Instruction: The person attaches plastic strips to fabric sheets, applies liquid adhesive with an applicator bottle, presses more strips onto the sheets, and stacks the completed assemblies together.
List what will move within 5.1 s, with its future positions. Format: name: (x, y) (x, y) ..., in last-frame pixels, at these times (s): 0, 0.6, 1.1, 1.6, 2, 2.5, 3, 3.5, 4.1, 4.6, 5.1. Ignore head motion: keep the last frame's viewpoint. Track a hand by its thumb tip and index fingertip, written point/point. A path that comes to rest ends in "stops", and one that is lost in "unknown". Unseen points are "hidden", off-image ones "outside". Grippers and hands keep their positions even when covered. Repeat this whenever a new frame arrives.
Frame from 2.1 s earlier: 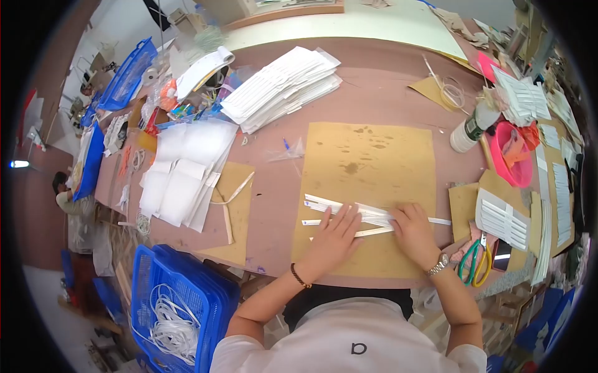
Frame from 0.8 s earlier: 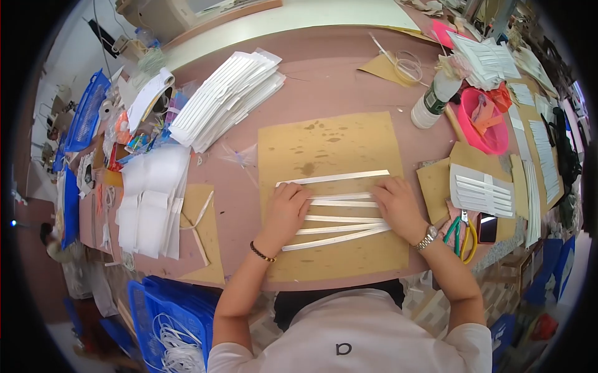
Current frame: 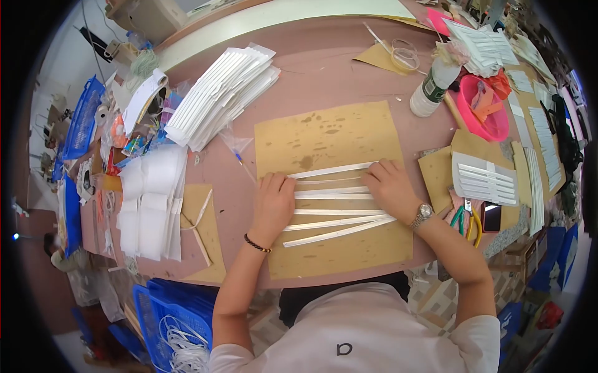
white plastic strip: (335, 191) (335, 191) (340, 188) (339, 188) (338, 187) (332, 181) stops
white plastic strip: (335, 197) (335, 197) (335, 197) (340, 194) (338, 197) (330, 186) (331, 187) (326, 186) (335, 187) stops
left hand: (290, 188)/(293, 186) (307, 196)/(307, 192) (310, 199)/(313, 195) (305, 210)/(313, 195) (300, 211)/(310, 197) (294, 208)/(302, 186) (299, 198)/(297, 170) (305, 196)/(302, 167) (305, 199)/(301, 173) (300, 197)/(305, 182) (315, 243)/(318, 230)
right hand: (373, 186)/(367, 179) (365, 196)/(365, 190) (373, 197)/(371, 190) (378, 202)/(368, 187) (378, 209)/(368, 192) (367, 197)/(359, 181) (363, 176)/(374, 153) (356, 184)/(365, 158) (366, 189)/(366, 164) (370, 194)/(359, 181) (375, 236)/(367, 224)

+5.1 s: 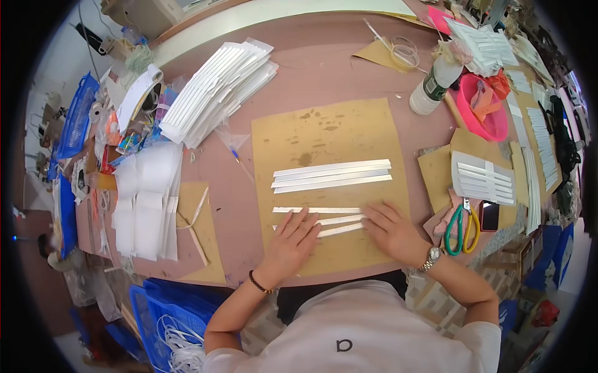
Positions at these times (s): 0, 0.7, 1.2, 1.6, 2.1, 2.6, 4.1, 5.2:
white plastic strip: (332, 210) (333, 210) (333, 210) (333, 210) (333, 210) (335, 207) (333, 191) (331, 188)
white plastic strip: (336, 220) (337, 230) (335, 232) (335, 232) (337, 221) (338, 214) (334, 197) (331, 194)
white plastic strip: (338, 230) (338, 234) (340, 244) (338, 244) (338, 228) (338, 221) (334, 203) (331, 200)
left hand: (313, 242)/(317, 228) (308, 240)/(308, 237) (308, 258)/(314, 247) (307, 256)/(312, 250) (305, 243)/(313, 229) (305, 235)/(313, 218) (301, 215)/(302, 202) (287, 199)/(273, 173)
right hand: (375, 235)/(367, 223) (372, 233)/(367, 228) (376, 253)/(369, 243) (375, 251)/(371, 244) (376, 240)/(367, 226) (375, 231)/(366, 216) (366, 213)/(370, 184) (368, 189)/(382, 159)

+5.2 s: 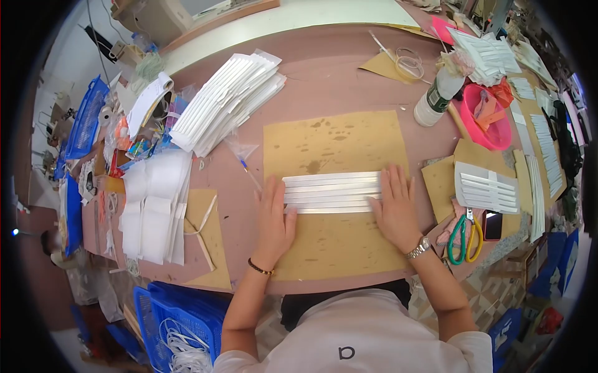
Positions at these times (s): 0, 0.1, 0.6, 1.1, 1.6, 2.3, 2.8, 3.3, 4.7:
adhesive applicator bottle with green label: (439, 97) (439, 97) (439, 97) (441, 93) (414, 112) (408, 133) (399, 149) (365, 163) (442, 158)
left hand: (293, 208)/(280, 183) (298, 216)/(282, 190) (307, 224)/(284, 197) (316, 212)/(295, 182) (310, 209)/(289, 179) (305, 204)/(289, 177) (299, 204)/(289, 178) stops
right hand: (373, 199)/(386, 170) (372, 201)/(386, 171) (382, 193)/(397, 165) (449, 103)/(430, 87) (408, 115)/(399, 97) (376, 159)/(386, 137) (371, 171)/(380, 152) (335, 189)/(346, 167) (416, 175)/(430, 157)

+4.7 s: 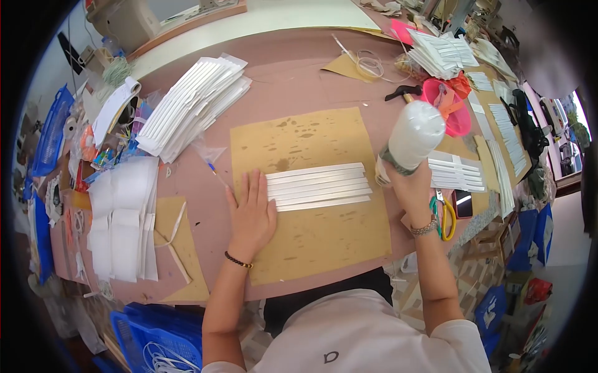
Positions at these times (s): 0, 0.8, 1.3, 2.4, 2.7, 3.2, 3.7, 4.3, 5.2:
adhesive applicator bottle with green label: (409, 143) (305, 118) (275, 132) (284, 160) (316, 184) (343, 122) (416, 132) (384, 75) (395, 87)
left hand: (270, 203)/(261, 176) (353, 202)/(335, 174) (350, 199)/(335, 173) (353, 200)/(340, 175) (348, 197)/(340, 178) (352, 198)/(334, 168) (315, 174)/(306, 157) (294, 181)/(292, 168) (405, 192)/(397, 175)
right hand: (386, 161)/(397, 144) (285, 154)/(289, 130) (260, 177)/(259, 143) (267, 195)/(259, 165) (296, 216)/(280, 192) (331, 128)/(325, 116) (417, 127)/(406, 118) (394, 75)/(382, 66) (472, 183)/(476, 164)

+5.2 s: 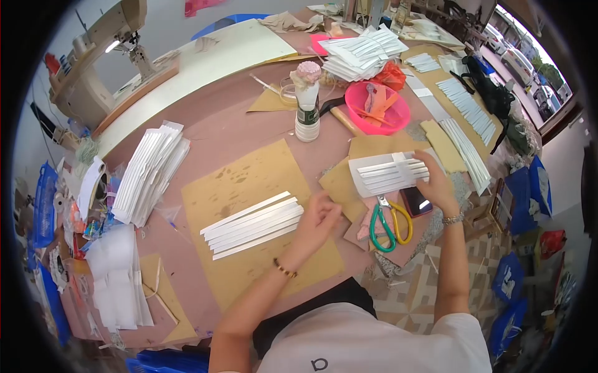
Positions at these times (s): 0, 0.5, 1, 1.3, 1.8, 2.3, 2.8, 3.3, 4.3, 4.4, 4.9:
white plastic strip: (259, 243) (259, 243) (259, 243) (263, 239) (256, 241) (269, 267) (268, 267) (275, 268) stops
fabric sheet with attached strips: (392, 173) (389, 184) (281, 281) stops
left hand: (337, 210)/(329, 195) (351, 214)/(347, 185) (220, 301)/(214, 283) (215, 267)/(214, 258) (212, 262)/(213, 254) (227, 284)/(224, 277) (226, 282)/(220, 279) (225, 289)/(219, 281) (286, 293)/(270, 269) (286, 292)/(271, 268) (283, 294)/(262, 269)
right hand: (420, 176)/(417, 155) (414, 200)/(405, 187) (288, 289)/(284, 280) (291, 246)/(282, 238) (290, 243)/(281, 236) (301, 258)/(303, 255) (300, 257)/(302, 254) (314, 253)/(310, 242) (292, 295)/(287, 269) (292, 295)/(287, 268) (297, 294)/(293, 262)

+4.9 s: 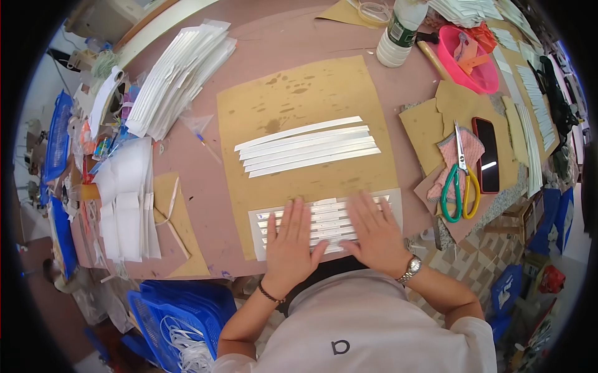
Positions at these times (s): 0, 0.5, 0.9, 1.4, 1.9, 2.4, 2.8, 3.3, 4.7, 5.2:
white plastic strip: (314, 162) (314, 162) (314, 162) (314, 162) (314, 162) (314, 162) (314, 162) (314, 162) (322, 240) (324, 239)
white plastic strip: (324, 207) (325, 207) (317, 209) (157, 64) (160, 71) (150, 72) stops
fabric sheet with attached strips: (326, 225) (328, 229) (322, 225) (167, 79) (173, 77) (162, 77) stops
translucent fabric sheet with white band: (128, 216) (128, 216) (128, 216) (128, 216) (126, 216) (127, 217) (219, 206) (326, 218) stops
left hand: (326, 243)/(308, 208) (300, 226)/(286, 196) (267, 235)/(260, 228) (118, 122)/(122, 120) (127, 164)/(117, 164) (127, 195)/(122, 192) (206, 244)/(199, 221) (292, 212)/(290, 196) (278, 245)/(275, 242) (282, 244)/(277, 243)
right hand: (342, 246)/(349, 207) (383, 224)/(394, 185) (387, 216)/(390, 196) (201, 11)/(202, 8) (218, 35)/(221, 28) (183, 148)/(186, 146) (236, 134)/(219, 167) (379, 177)/(370, 164) (372, 237)/(375, 234) (373, 238)/(378, 235)

